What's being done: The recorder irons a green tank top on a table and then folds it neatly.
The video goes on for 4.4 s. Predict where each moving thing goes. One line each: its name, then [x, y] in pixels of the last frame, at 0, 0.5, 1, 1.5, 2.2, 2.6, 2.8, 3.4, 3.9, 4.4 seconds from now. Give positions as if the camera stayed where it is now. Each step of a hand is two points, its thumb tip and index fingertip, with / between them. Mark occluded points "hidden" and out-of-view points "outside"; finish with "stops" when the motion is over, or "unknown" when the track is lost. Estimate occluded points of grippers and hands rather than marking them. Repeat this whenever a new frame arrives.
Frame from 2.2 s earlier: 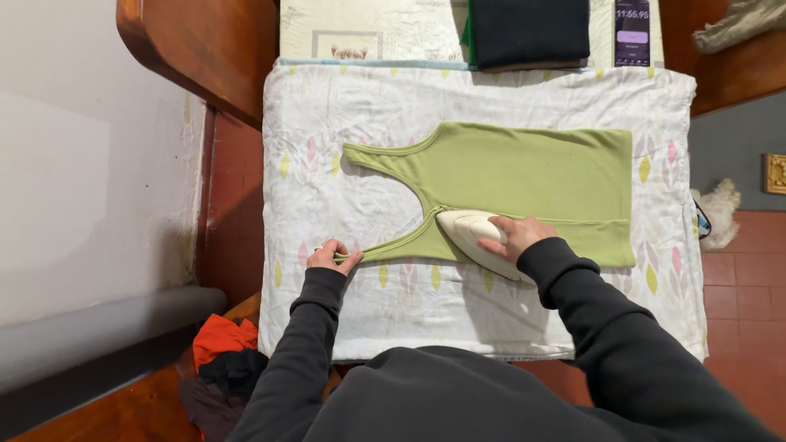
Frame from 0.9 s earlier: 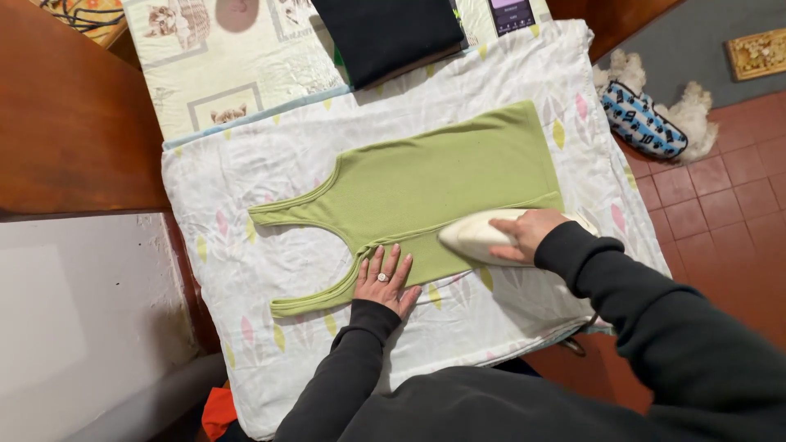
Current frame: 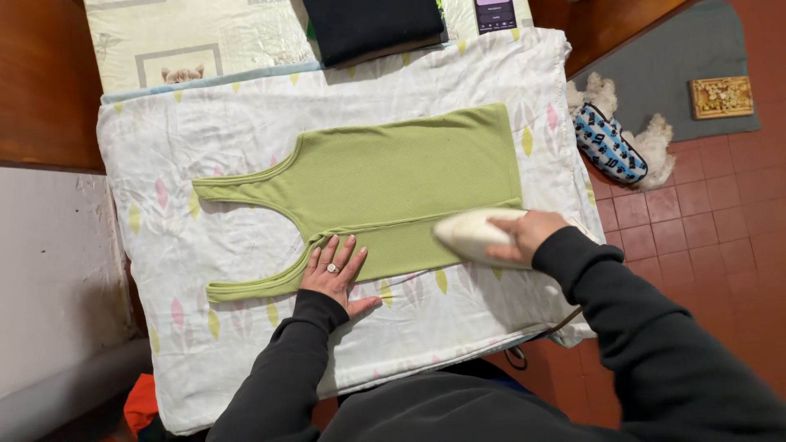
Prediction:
cream clothes iron: [494, 237] [498, 246] [480, 240] [474, 252] [457, 239] [468, 269] [504, 264] [516, 266] [508, 237] [504, 242]
right hand: [490, 256]/[491, 224] [488, 270]/[482, 236] [475, 251]/[479, 219] [467, 268]/[465, 235] [450, 251]/[455, 220] [454, 283]/[464, 249] [494, 259]/[513, 237] [508, 253]/[533, 242] [499, 222]/[528, 214] [492, 223]/[519, 217]

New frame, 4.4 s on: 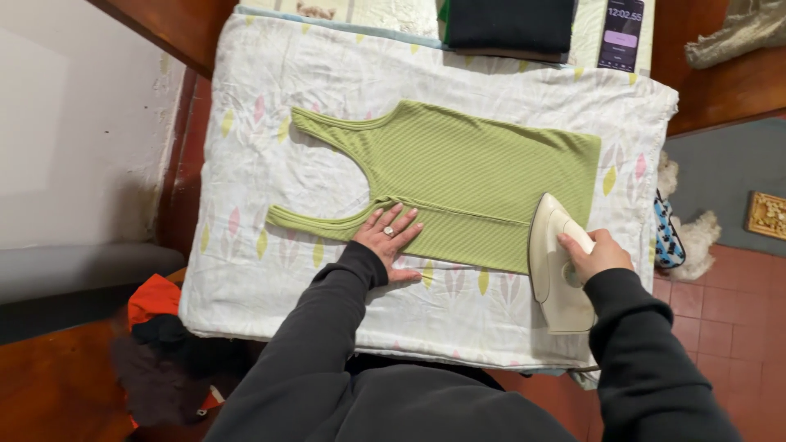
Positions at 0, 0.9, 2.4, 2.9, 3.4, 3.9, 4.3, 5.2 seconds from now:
cream clothes iron: [562, 262] [439, 253] [415, 241] [450, 257] [440, 259] [433, 265] [464, 309] [511, 324]
left hand: [417, 277]/[418, 222] [374, 207]/[381, 192] [366, 197]/[366, 192] [293, 238]/[286, 231] [274, 234]/[276, 224] [299, 234]/[299, 215] [399, 237]/[412, 220] [415, 239]/[424, 214]
right hand: [559, 239]/[585, 244] [418, 241]/[444, 225] [396, 230]/[423, 218] [430, 254]/[452, 235] [420, 266]/[435, 244] [406, 286]/[415, 259] [442, 326]/[456, 295] [583, 190]/[592, 183]

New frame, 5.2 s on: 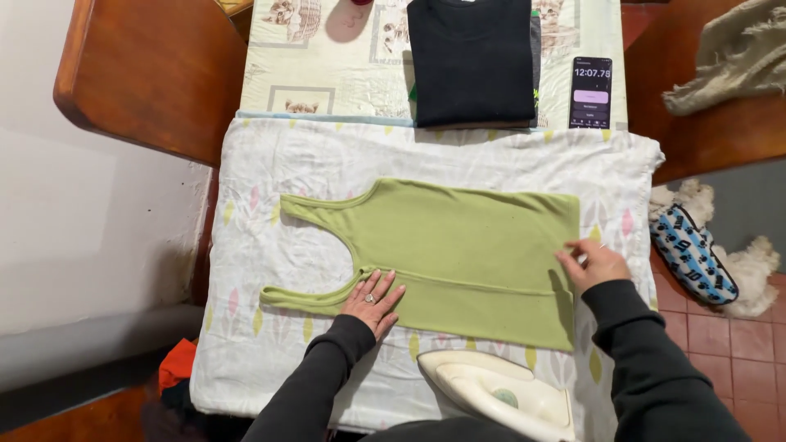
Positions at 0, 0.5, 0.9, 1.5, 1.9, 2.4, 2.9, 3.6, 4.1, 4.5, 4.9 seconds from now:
cream clothes iron: [501, 393] [501, 393] [501, 393] [501, 393] [501, 393] [501, 393] [501, 393] [501, 393] [491, 391] [529, 372] [456, 266]
green tank top: [452, 260] [457, 260] [447, 282] [444, 286] [450, 284] [448, 288] [445, 289] [442, 274] stops
left hand: [392, 313]/[400, 288] [370, 206]/[365, 184] [338, 232]/[346, 226] [290, 227]/[298, 220] [304, 235]/[311, 220] [368, 273]/[373, 269] [362, 282]/[364, 276] [405, 285]/[411, 253] [355, 312]/[348, 283] [318, 312]/[300, 287] [312, 313]/[292, 287]
right hand: [558, 256]/[569, 247] [566, 212]/[568, 196] [580, 266]/[582, 262] [558, 291]/[560, 277] [514, 278]/[507, 253] [509, 284]/[506, 254] [506, 288]/[506, 254] [545, 340]/[551, 305] [463, 421]/[483, 391] [510, 383]/[528, 362] [428, 278]/[441, 249]

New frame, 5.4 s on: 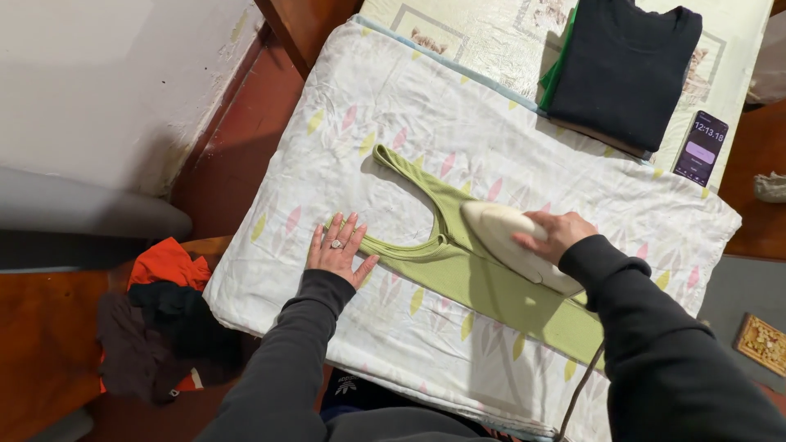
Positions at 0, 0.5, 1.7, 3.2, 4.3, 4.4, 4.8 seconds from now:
cream clothes iron: [522, 246] [504, 234] [595, 290] [559, 263] [556, 257] stops
right hand: [515, 241]/[524, 218] [501, 225]/[512, 207] [601, 292]/[610, 268] [565, 262]/[574, 241] [562, 262]/[573, 238] [561, 266]/[571, 241] [563, 270]/[570, 243]

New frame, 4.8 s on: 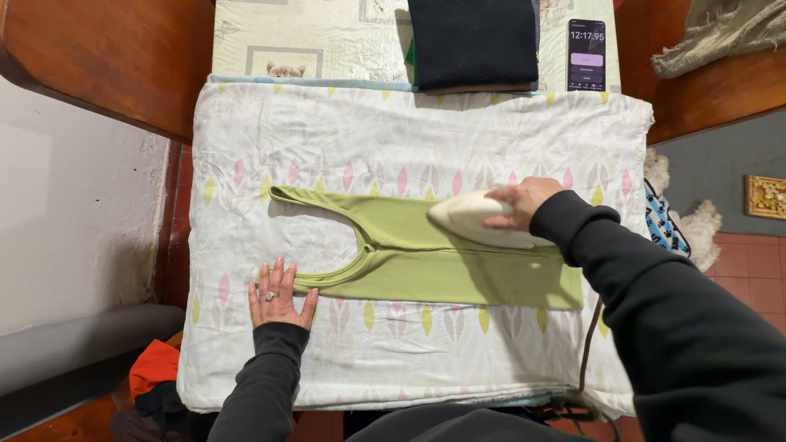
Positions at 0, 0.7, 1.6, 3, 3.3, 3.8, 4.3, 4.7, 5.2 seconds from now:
cream clothes iron: [489, 219] [499, 229] [549, 221] [627, 281] [629, 283] [627, 282] [623, 284] stops
green tank top: [440, 252] [440, 252] [440, 252] [451, 241] [449, 245] [435, 239] [407, 237] stops
left hand: [316, 294]/[294, 267] [316, 292]/[294, 265] [315, 291]/[294, 264] [582, 258]/[560, 238] [579, 261]/[551, 231] [559, 249]/[543, 232] [459, 234]/[457, 229] [465, 244]/[441, 229] [515, 256]/[502, 211]
right hand: [490, 233]/[491, 203] [499, 241]/[496, 212] [544, 227]/[554, 199] [627, 257]/[649, 262] [629, 258]/[650, 264] [627, 259]/[649, 266] [622, 262]/[645, 267] stops

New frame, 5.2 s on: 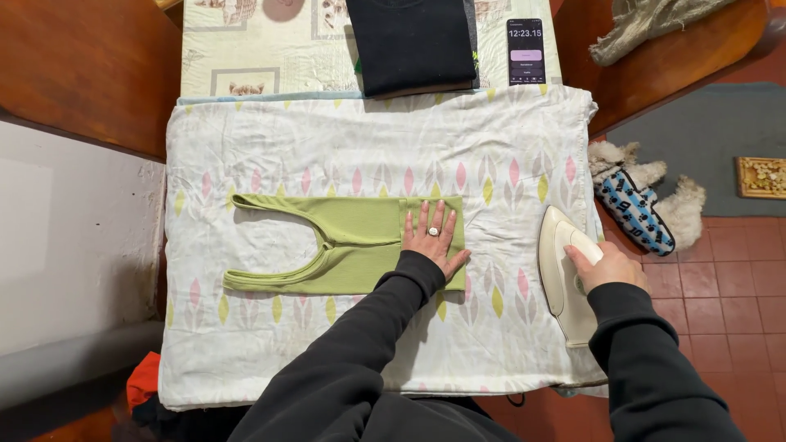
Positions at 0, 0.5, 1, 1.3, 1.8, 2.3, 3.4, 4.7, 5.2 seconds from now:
cream clothes iron: [571, 273] [573, 273] [573, 270] [572, 284] [460, 265] [453, 267] [427, 258] [438, 323] [451, 250]
left hand: [467, 252]/[451, 210] [453, 265]/[449, 219] [370, 318]/[359, 284] [327, 320]/[310, 287] [303, 289]/[292, 258] [298, 285]/[286, 255] stops
right hand: [568, 250]/[597, 253] [568, 251]/[596, 254] [570, 245]/[595, 251] [569, 254]/[591, 265] [461, 241]/[483, 244] [449, 246]/[473, 248] [425, 238]/[450, 241] [434, 304]/[460, 300] [449, 222]/[476, 231]

